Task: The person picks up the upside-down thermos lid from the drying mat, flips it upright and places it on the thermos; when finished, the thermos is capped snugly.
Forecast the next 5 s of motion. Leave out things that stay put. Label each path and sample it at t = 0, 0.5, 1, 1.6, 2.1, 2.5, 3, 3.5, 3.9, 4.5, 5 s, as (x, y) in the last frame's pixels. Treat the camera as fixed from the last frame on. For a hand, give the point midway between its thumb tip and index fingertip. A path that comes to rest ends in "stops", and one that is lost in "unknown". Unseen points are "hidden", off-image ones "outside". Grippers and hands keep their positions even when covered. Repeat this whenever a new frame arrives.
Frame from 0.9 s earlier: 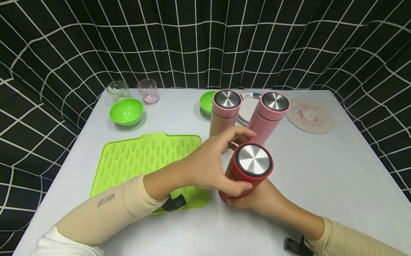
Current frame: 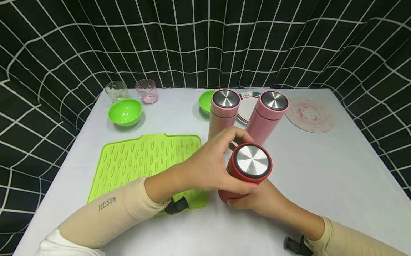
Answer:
red thermos lid with steel top: (250, 164) (250, 164) (251, 164) (251, 163) (251, 164) (251, 164) (250, 163) (251, 163) (251, 162) (254, 163) (318, 146)
red thermos body: (236, 188) (236, 188) (236, 188) (235, 189) (235, 190) (236, 190) (236, 188) (236, 188) (237, 185) (238, 187) (290, 167)
left hand: (259, 167) (261, 168) (260, 165) (257, 167) (259, 168) (259, 168) (257, 166) (261, 166) (260, 167) (263, 166) (216, 152)
right hand: (232, 194) (232, 193) (232, 191) (233, 191) (233, 191) (233, 191) (233, 190) (233, 191) (234, 190) (235, 190) (278, 176)

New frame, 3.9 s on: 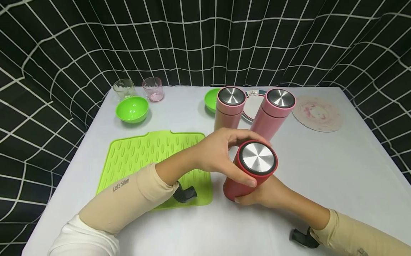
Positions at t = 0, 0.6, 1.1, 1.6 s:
red thermos lid with steel top: (256, 160) (259, 161) (325, 146) hidden
red thermos body: (241, 183) (242, 185) (296, 166) hidden
left hand: (265, 165) (268, 164) (221, 149) unknown
right hand: (238, 187) (239, 188) (283, 175) unknown

